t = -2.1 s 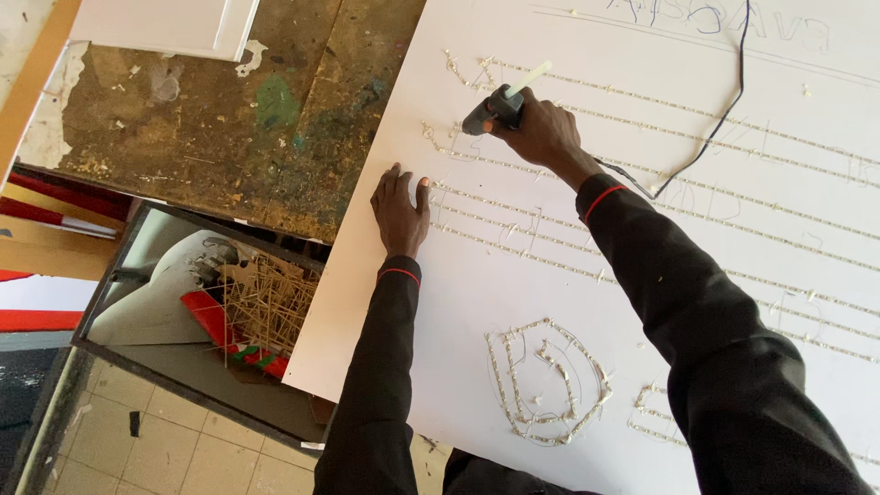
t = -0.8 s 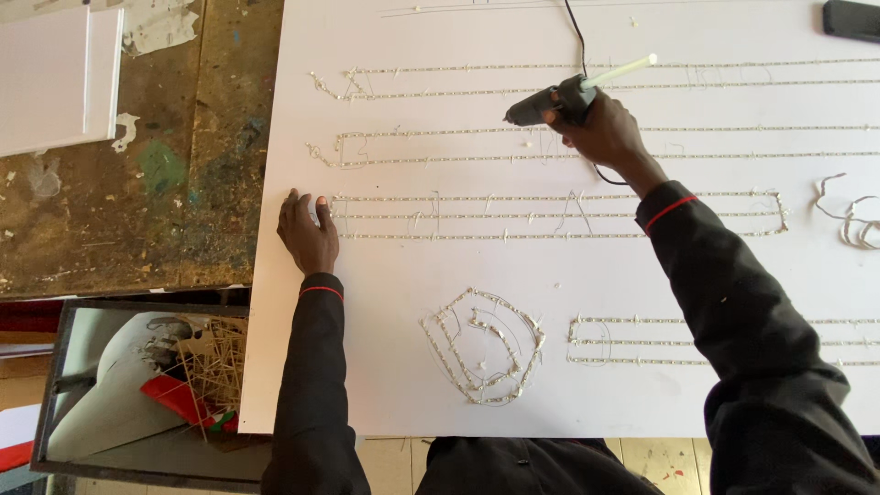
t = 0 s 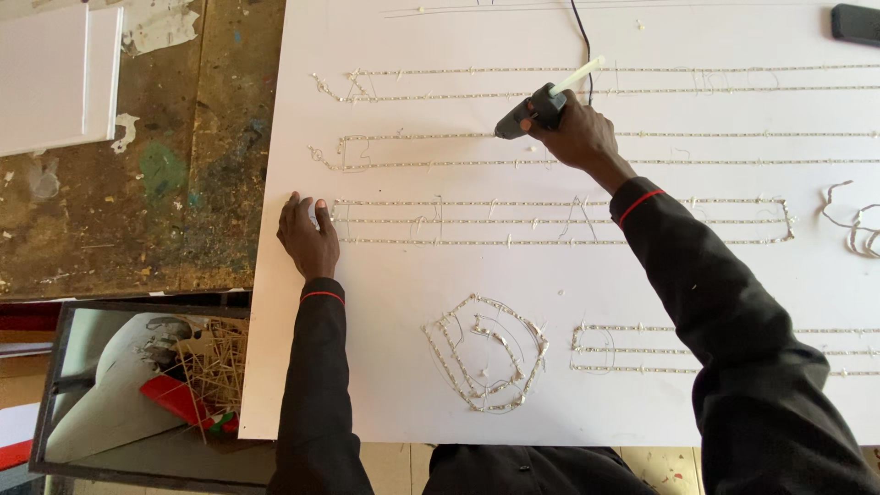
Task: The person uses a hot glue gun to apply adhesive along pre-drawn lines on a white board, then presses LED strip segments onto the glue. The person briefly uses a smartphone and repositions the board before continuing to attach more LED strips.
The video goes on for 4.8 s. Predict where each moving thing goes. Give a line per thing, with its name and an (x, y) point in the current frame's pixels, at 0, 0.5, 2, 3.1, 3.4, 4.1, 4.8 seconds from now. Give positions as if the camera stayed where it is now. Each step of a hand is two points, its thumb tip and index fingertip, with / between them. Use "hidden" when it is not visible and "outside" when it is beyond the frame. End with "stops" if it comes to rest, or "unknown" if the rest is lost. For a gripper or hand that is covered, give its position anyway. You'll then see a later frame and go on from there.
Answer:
black hot glue gun: (539, 111) (541, 109) (647, 191) outside outside outside outside
left hand: (320, 201)/(312, 198) (319, 200)/(311, 199) (327, 232)/(344, 195) (678, 246)/(670, 235) (702, 221)/(682, 200) (654, 195)/(636, 181) (647, 203)/(638, 190)
right hand: (520, 124)/(553, 113) (519, 125)/(560, 113) (658, 224)/(661, 176) outside outside outside outside

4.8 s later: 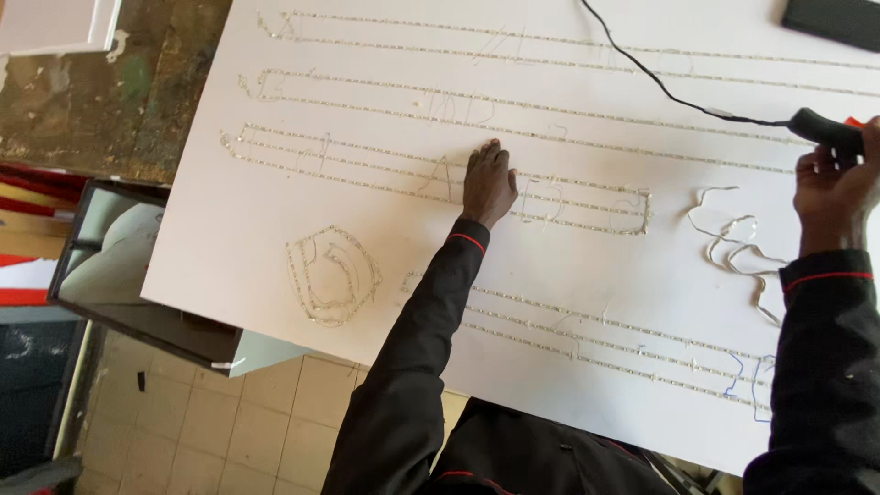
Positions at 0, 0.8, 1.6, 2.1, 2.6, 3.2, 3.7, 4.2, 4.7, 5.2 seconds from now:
black hot glue gun: (846, 135) (823, 117) outside (601, 111) (564, 107) (579, 107) (874, 123) (859, 155) (796, 176) (796, 176)
left hand: (517, 164)/(512, 150) (523, 157)/(526, 119) (523, 157)/(519, 122) (503, 169)/(501, 158) (501, 170)/(491, 158) (503, 172)/(493, 161) (503, 174)/(494, 165) (505, 178)/(496, 171) (504, 179)/(496, 172) (493, 170)/(480, 159)
right hand: (877, 100)/(861, 108) (853, 90)/(857, 81) (838, 88)/outside (585, 137)/(594, 114) (542, 130)/(571, 114) (582, 133)/(586, 101) outside/(870, 80) (809, 125)/(835, 120) (705, 208)/(685, 207) (708, 206)/(689, 196)

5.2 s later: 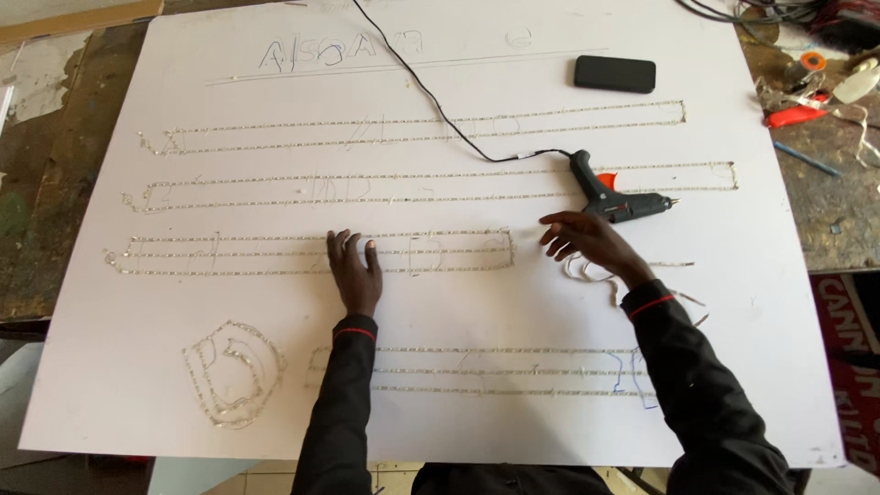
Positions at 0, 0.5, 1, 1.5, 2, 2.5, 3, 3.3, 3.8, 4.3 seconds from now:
black smartphone: (615, 74) (615, 74) (606, 69) (667, 91) (728, 106) (735, 113) stops
large white board with LED strips: (424, 212) (424, 212) (424, 212) (424, 212) (424, 212) (424, 212) (423, 205) (423, 210) (436, 208) (457, 210)
left hand: (373, 238)/(360, 230) (374, 231)/(355, 227) (375, 233)/(355, 228) (378, 229)/(358, 224) (377, 229)/(354, 223) (397, 276)/(384, 269) (460, 298)/(439, 285) (462, 290)/(437, 279) (468, 281)/(442, 274) (496, 265)/(466, 261)
right hand: (553, 231)/(541, 226) (590, 97)/(601, 58) (582, 88)/(618, 57) (639, 99)/(684, 73) (709, 114)/(753, 86) (722, 193)/(747, 174) (725, 178)/(751, 161) (736, 165)/(758, 153) (749, 161)/(763, 148) (758, 168)/(782, 168)

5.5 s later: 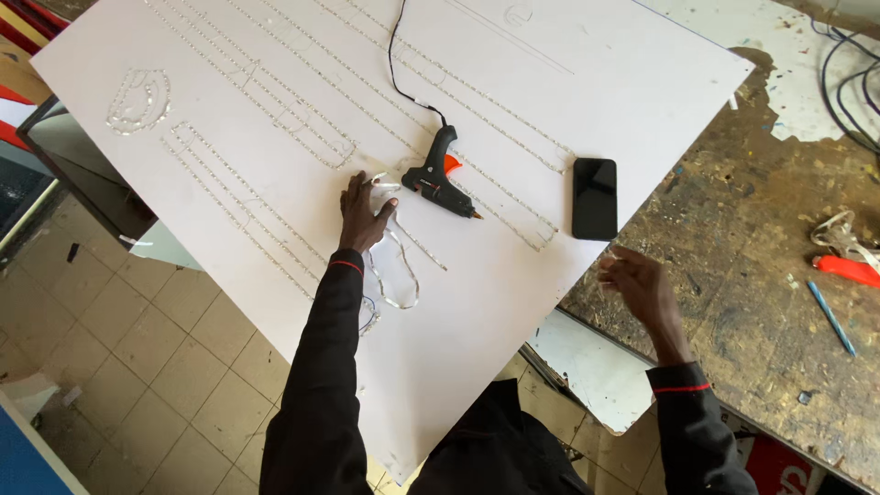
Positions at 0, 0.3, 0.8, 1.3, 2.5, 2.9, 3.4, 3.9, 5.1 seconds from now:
black hot glue gun: (437, 182) (437, 182) (437, 182) (437, 182) (606, 151) (737, 139) stops
black smartphone: (594, 198) (593, 191) (687, 206) (698, 215) stops
loose white LED strip: (396, 254) (396, 254) (406, 250) (408, 253) (414, 245) (448, 229) (494, 207) (475, 214) (482, 190)
left hand: (405, 199)/(381, 175) (407, 199)/(373, 163) (426, 198)/(417, 169) (434, 207)/(435, 190) (381, 188)/(413, 190) (441, 183)/(467, 188) (497, 162)/(519, 162) (472, 210)/(474, 222) (465, 191)/(471, 176)
right hand: (607, 268)/(609, 253) (565, 221)/(611, 189) (660, 232)/(706, 204) (481, 241)/(478, 215) (569, 173)/(553, 152) (677, 150)/(674, 112) (515, 216)/(500, 199) (599, 179)/(586, 182) (586, 195)/(611, 171)

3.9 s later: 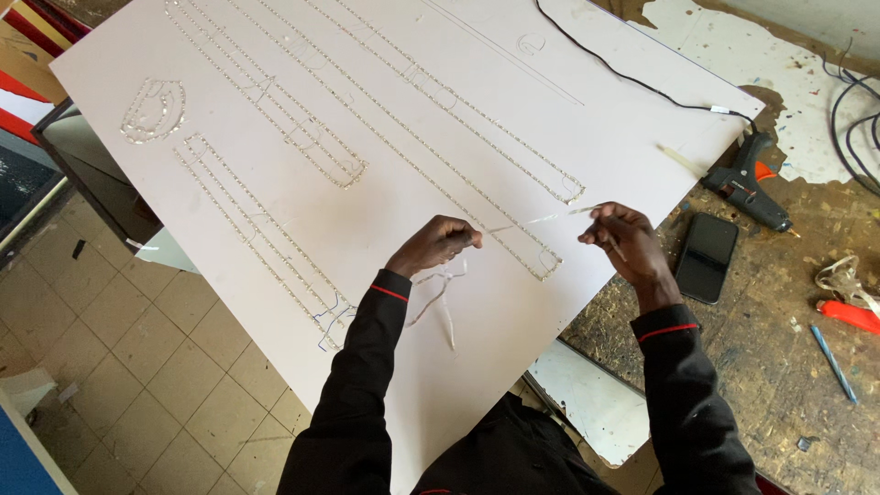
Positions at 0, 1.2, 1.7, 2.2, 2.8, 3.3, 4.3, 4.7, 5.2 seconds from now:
black smartphone: (705, 257) (705, 257) (705, 257) (705, 257) (705, 250) (615, 257) (568, 255) (568, 253) (570, 246)
loose white LED strip: (481, 245) (489, 220) (423, 204) (454, 217) (475, 226) (471, 229) (462, 244) stops
left hand: (478, 240)/(479, 251) (472, 221)/(478, 207) (405, 187)/(372, 159) (442, 196)/(452, 191) (486, 225)/(489, 234) (497, 231)/(505, 217) (532, 221)/(576, 220) (532, 221)/(571, 220) (540, 215)/(576, 215)
right hand: (606, 215)/(592, 217) (593, 229)/(618, 207) (594, 254)/(591, 250) (599, 258)/(598, 251) (672, 265)/(717, 247) (613, 271)/(616, 241) (576, 270)/(581, 260) stops

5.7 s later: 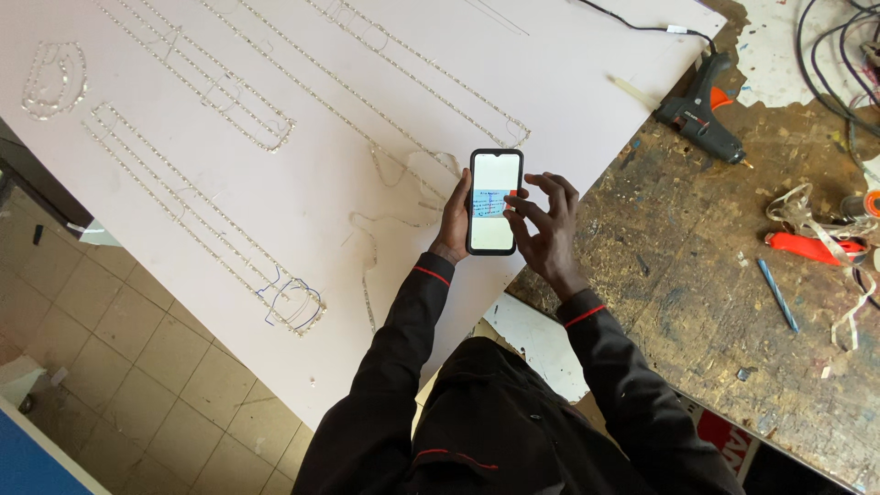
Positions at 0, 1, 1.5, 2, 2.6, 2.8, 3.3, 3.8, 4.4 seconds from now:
black smartphone: (494, 202) (488, 203) (487, 199) (486, 200) (486, 201) (487, 203) (494, 190) (580, 192) (725, 219)
left hand: (474, 175)/(505, 172) (474, 176)/(498, 174) (473, 171)/(498, 173) (470, 171)/(503, 169) (466, 173)/(502, 170) (468, 173)/(505, 169) (478, 169)/(500, 155) (560, 198)/(553, 172) (576, 221)/(565, 192)
right hand: (510, 213)/(509, 207) (504, 211)/(502, 207) (500, 214)/(503, 202) (507, 213)/(514, 194) (502, 217)/(519, 189) (502, 217)/(519, 190) (492, 226)/(537, 176) (557, 233)/(621, 176) (622, 160)/(634, 117)

